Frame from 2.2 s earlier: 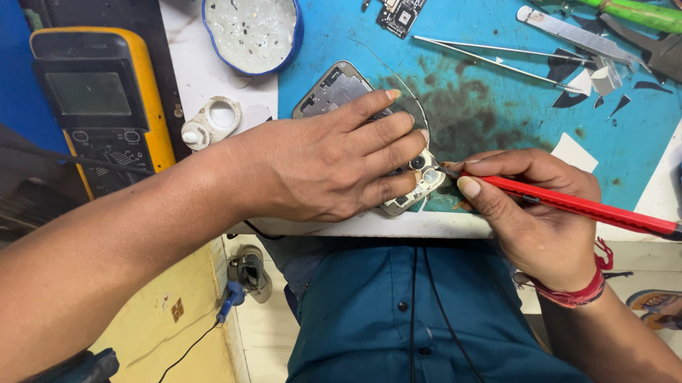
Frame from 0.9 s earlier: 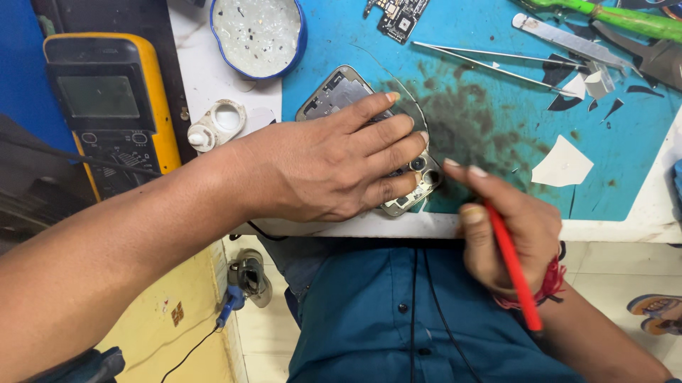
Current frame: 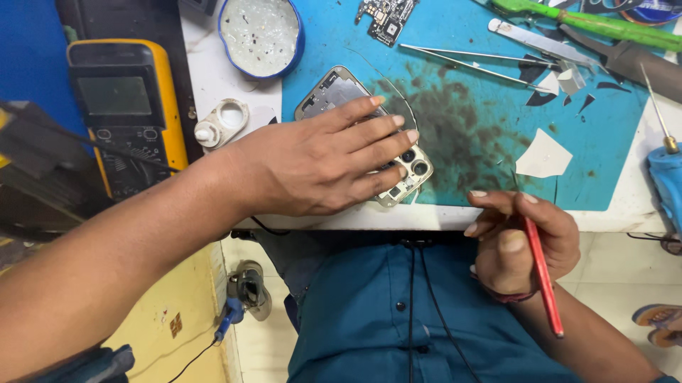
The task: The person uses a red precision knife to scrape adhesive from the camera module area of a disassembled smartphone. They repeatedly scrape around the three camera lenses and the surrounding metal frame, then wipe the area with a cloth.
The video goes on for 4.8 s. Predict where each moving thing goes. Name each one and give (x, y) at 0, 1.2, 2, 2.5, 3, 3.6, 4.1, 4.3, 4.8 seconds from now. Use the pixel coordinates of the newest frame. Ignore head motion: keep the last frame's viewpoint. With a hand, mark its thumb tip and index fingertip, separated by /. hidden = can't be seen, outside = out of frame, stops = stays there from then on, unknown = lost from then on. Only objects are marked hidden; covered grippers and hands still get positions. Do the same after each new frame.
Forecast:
red precision knife: (538, 261) (449, 246) (607, 245) (578, 246) (542, 231) (520, 213) (520, 212) (518, 212) (501, 220)
disassembled smartphone with copper coil: (364, 136) (376, 157) (428, 130) (447, 120) (454, 124) (448, 119) stops
left hand: (365, 186)/(394, 165) (327, 200)/(299, 139) (422, 202)/(355, 146) (411, 187)/(372, 112) (411, 184)/(383, 115) (410, 180)/(376, 105) stops
right hand: (520, 236)/(533, 197) (405, 212)/(434, 166) (582, 203)/(592, 192) (556, 204)/(571, 200) (510, 207)/(504, 174) (464, 176)/(469, 166) (454, 173)/(460, 164) (451, 176)/(457, 167) (435, 184)/(436, 169)

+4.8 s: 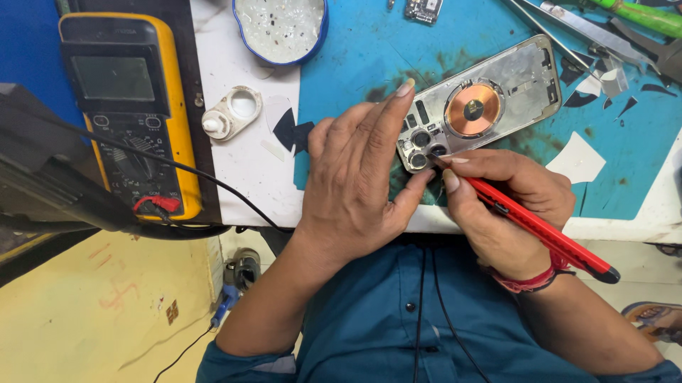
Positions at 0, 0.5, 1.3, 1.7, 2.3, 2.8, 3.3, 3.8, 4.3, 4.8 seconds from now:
red precision knife: (526, 219) (524, 219) (524, 219) (526, 220) (589, 223) (621, 269) (670, 269) outside outside (525, 252)
disassembled smartphone with copper coil: (477, 106) (476, 107) (476, 106) (477, 104) (471, 102) (471, 97) (465, 99) (463, 99) (469, 105) (471, 109)
left hand: (426, 175)/(400, 88) (426, 175)/(400, 87) (426, 175)/(400, 87) (427, 173)/(399, 87) (430, 180)/(405, 93) (434, 184)/(409, 103) (429, 187)/(401, 110) (433, 187)/(409, 110) (432, 202)/(406, 154) (421, 222)/(407, 223)
right hand: (454, 178)/(456, 162) (453, 178)/(453, 161) (451, 179)/(452, 163) (453, 178)/(453, 162) (539, 200)/(541, 184) (582, 249)/(581, 228) (633, 232)/(635, 202) outside outside (475, 223)/(530, 208)

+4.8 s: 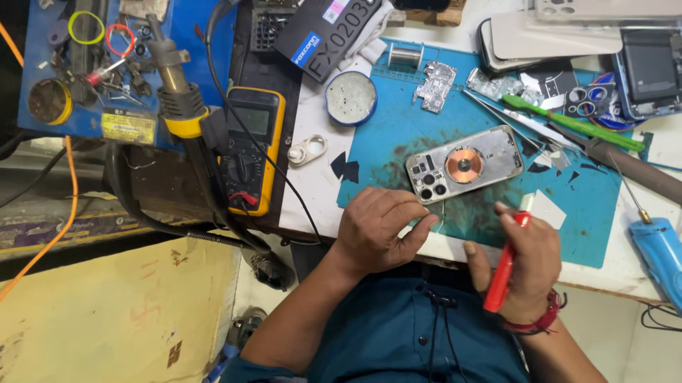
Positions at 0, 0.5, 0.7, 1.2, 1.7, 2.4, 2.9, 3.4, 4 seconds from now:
red precision knife: (509, 255) (496, 257) (504, 265) (586, 287) (625, 338) (667, 307) (563, 270) (531, 298) (584, 340)
stained grey-green cloth: hidden hidden hidden outside outside outside (492, 218) (465, 250) (335, 178)
left hand: (433, 218)/(423, 213) (441, 219)/(419, 222) (441, 214)/(428, 214) (472, 204)/(470, 192) outside outside/(681, 17) (468, 221)/(488, 212) (461, 235)/(469, 234) (343, 178)/(354, 165)
right hand: (474, 239)/(507, 216) (474, 237)/(490, 218) (483, 239)/(495, 220) (563, 260)/(577, 227) (623, 328)/(622, 291) (665, 299)/(645, 255) (541, 255)/(538, 226) (498, 272)/(500, 252) (533, 298)/(536, 284)

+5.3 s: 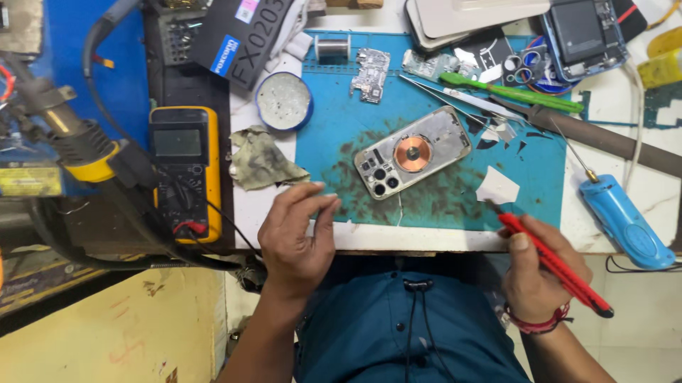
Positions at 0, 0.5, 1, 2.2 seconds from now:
red precision knife: (551, 259) (533, 252) (519, 252) (460, 225)
left hand: (333, 207)/(322, 206) (337, 193)/(332, 200) (324, 190)/(325, 181) (378, 210)/(344, 165)
right hand: (520, 236)/(524, 221) (508, 220)/(517, 212) (503, 223)/(510, 215) (419, 209)/(422, 201)

